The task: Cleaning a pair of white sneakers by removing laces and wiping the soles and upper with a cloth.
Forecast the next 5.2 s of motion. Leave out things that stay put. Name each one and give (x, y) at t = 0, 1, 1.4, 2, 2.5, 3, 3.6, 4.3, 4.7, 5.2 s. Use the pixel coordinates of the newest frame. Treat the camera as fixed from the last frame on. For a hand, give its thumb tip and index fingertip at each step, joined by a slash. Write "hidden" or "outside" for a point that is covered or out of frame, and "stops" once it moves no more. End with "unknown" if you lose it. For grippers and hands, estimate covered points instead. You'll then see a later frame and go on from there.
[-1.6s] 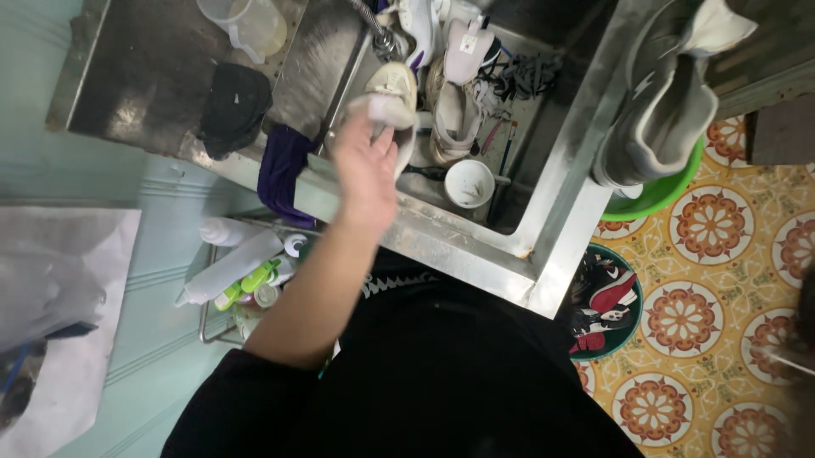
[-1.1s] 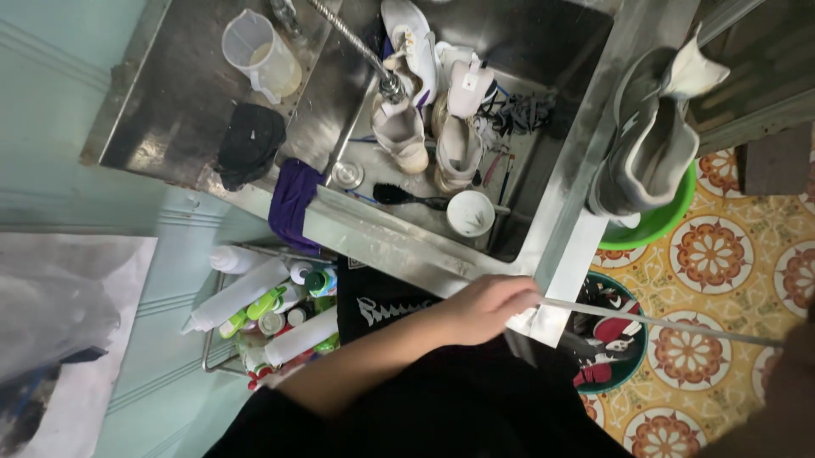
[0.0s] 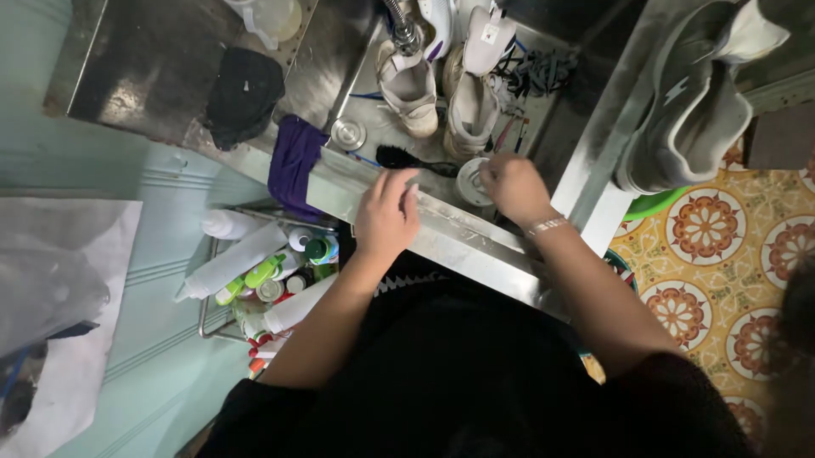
white shoelace: (480, 178) (488, 167) (491, 167) (541, 142) (476, 167) (458, 201) (465, 189) (430, 161) (413, 147) (428, 118)
left hand: (414, 188)/(414, 170) (412, 185)/(412, 178) (414, 186)/(414, 178) (542, 200)/(518, 131) (474, 139)/(513, 112) (453, 170)/(497, 134) (452, 153)/(502, 145) (459, 165)/(479, 155) (374, 95)/(387, 139) (365, 93)/(431, 77)
right hand: (481, 170)/(490, 172) (515, 171)/(513, 166) (509, 150)/(527, 161) (554, 140)/(577, 128) (482, 201)/(479, 159) (461, 218)/(460, 162) (461, 193)/(461, 146) (466, 191)/(469, 147) (483, 164)/(491, 154) (505, 158)/(500, 150)

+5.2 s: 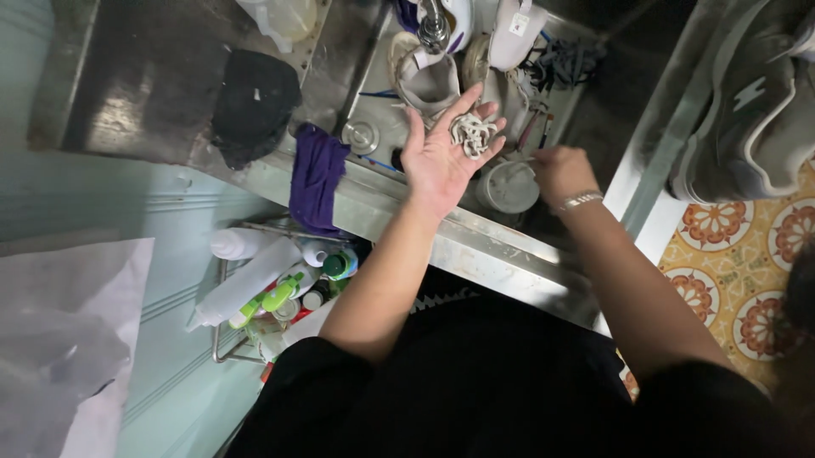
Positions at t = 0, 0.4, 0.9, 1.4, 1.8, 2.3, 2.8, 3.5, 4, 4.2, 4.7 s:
white shoelace: (472, 134) (471, 123) (467, 124) (472, 129) (463, 131) (485, 129) (509, 124) outside outside outside outside
white shoelace: (517, 170) (518, 163) (525, 162) (633, 122) (698, 118) (660, 66) hidden hidden hidden hidden hidden
left hand: (404, 106)/(476, 88) (418, 102)/(480, 85) (435, 108)/(479, 93) (469, 116)/(481, 99) (466, 112)/(482, 109) (507, 132)/(512, 129) (468, 134)/(502, 124) (399, 108)/(405, 106) (391, 88)/(391, 97) (391, 89)/(390, 97) (404, 97)/(403, 101)
right hand: (538, 166)/(533, 157) (527, 182)/(523, 152) (541, 165)/(544, 158) (685, 124)/(679, 114) outside (779, 28)/(757, 47) (507, 158)/(515, 129) outside outside outside outside

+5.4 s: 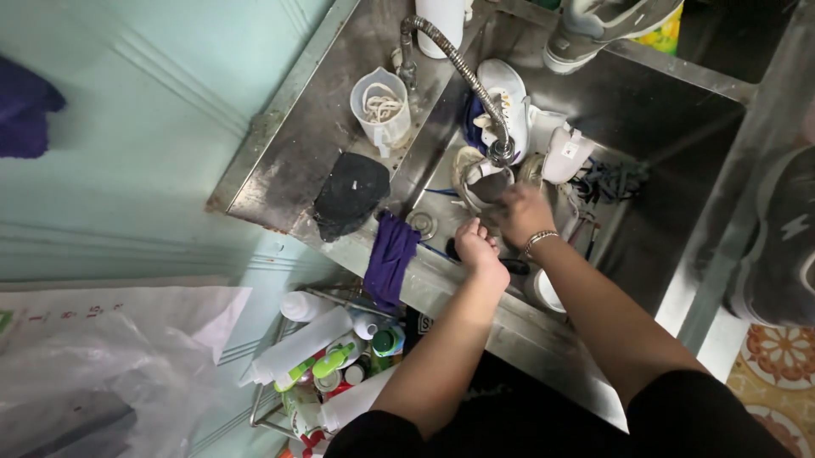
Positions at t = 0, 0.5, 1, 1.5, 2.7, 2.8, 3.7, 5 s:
white shoelace: (381, 104) (381, 104) (381, 104) (448, 182) (494, 207) (492, 209) (387, 142) hidden
clear plastic measuring jug: (382, 111) (382, 111) (370, 117) (446, 177) (492, 199) (489, 201) (380, 144) (380, 144)
left hand: (473, 219)/(476, 219) (466, 204)/(467, 204) (383, 137)/(363, 141) (459, 218)/(438, 242) (502, 237)/(471, 257) (502, 241)/(471, 258) (487, 220)/(457, 198) (579, 266)/(574, 242)
right hand: (500, 210)/(501, 200) (488, 225)/(482, 202) (548, 255)/(545, 242) (635, 369)/(635, 352) (645, 394)/(645, 381) (644, 394)/(645, 382) (638, 386)/(640, 369) (630, 224)/(577, 223)

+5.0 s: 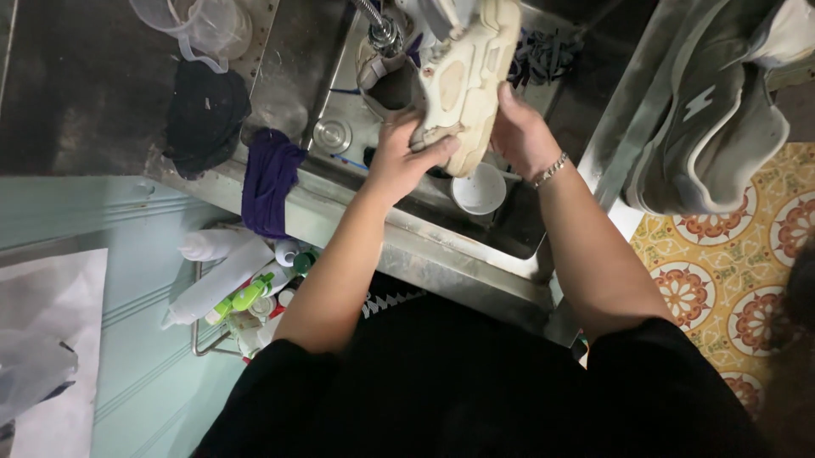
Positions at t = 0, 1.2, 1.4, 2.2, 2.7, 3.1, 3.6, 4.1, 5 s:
dirty white sneaker with raised tongue: (465, 83) (420, 191) (417, 193) (417, 185) (427, 173) (430, 174) (428, 172) (433, 159) (416, 165)
white scrub brush with blue bristles: hidden (470, 118) (466, 190) (497, 183) (455, 226) (461, 234) (464, 226) (438, 249) (456, 243)
left hand: (453, 144)/(450, 117) (385, 283)/(374, 230) (396, 294)/(374, 233) (428, 286)/(400, 224) (451, 280)/(426, 224) (453, 281)/(430, 228) (455, 278)/(431, 231) (450, 273)/(441, 223) (456, 274)/(434, 219)
right hand: (507, 85)/(463, 95) (489, 141)/(499, 96) (470, 195)/(476, 178) (516, 222)/(513, 180) (473, 259)/(466, 216) (474, 260)/(472, 217) (468, 253)/(471, 210) (453, 269)/(458, 242) (465, 276)/(464, 252)

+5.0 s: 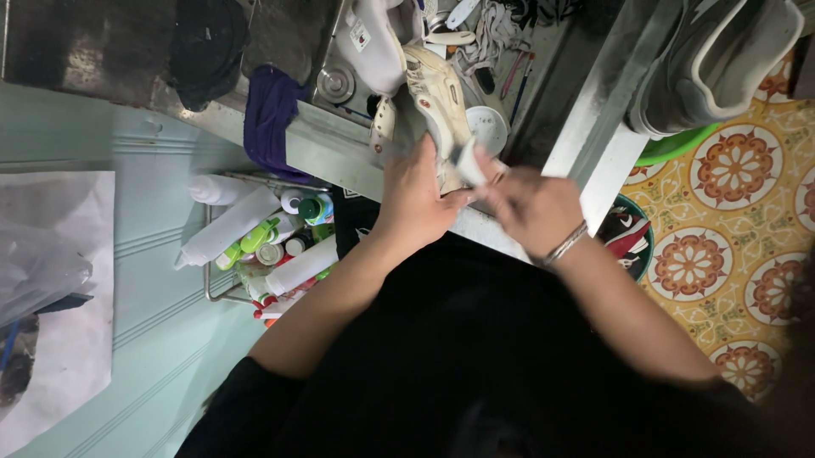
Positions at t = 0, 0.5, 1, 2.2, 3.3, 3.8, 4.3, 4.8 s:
white scrub brush with blue bristles: (469, 162) (484, 154) (463, 181) (482, 166) (467, 181) (464, 179) (479, 156) (493, 145)
left hand: (469, 196)/(446, 138) (470, 199)/(441, 127) (470, 195)/(438, 125) (467, 197)/(434, 135) (470, 190)/(451, 150) (475, 187)/(462, 145) (484, 184)/(473, 153) (484, 190)/(469, 152)
right hand: (478, 195)/(477, 173) (489, 190)/(486, 169) (482, 208)/(482, 186) (489, 199)/(487, 167) (489, 200)/(485, 164) (484, 198)/(481, 161) (488, 192)/(487, 169) (500, 185)/(498, 181)

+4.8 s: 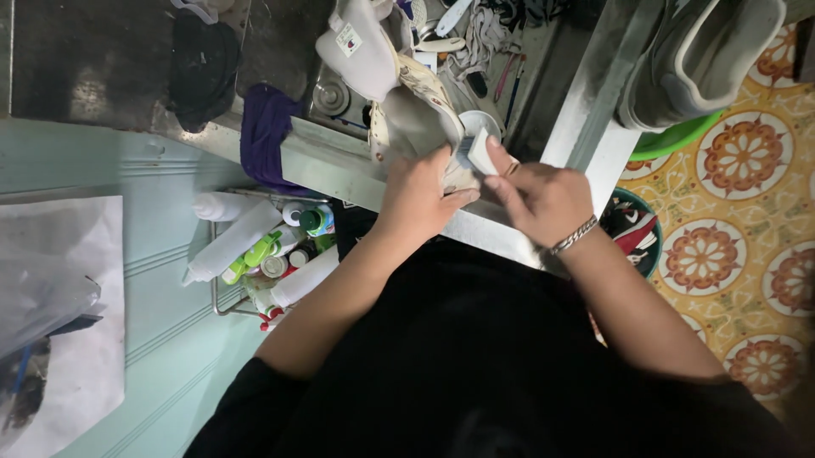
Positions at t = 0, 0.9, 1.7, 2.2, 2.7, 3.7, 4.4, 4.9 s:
dirty white sneaker with raised tongue: (416, 117) (415, 123) (447, 160) (449, 159) (458, 156) (466, 154) (455, 151) (456, 156)
white scrub brush with blue bristles: (479, 151) (457, 183) (483, 161) (467, 192) (461, 206) (465, 216) (495, 182) (494, 175)
left hand: (473, 196)/(456, 159) (453, 198)/(437, 160) (453, 237)/(431, 205) (451, 238)/(432, 202) (455, 238)/(436, 203) (466, 235)/(438, 204) (474, 230)/(453, 195) (469, 234)/(450, 194)
right hand: (488, 191)/(486, 186) (474, 209)/(471, 192) (492, 204)/(483, 167) (487, 217)/(473, 186) (497, 223)/(494, 208) (496, 229)/(481, 201) (508, 213)/(496, 178) (506, 205)/(496, 173)

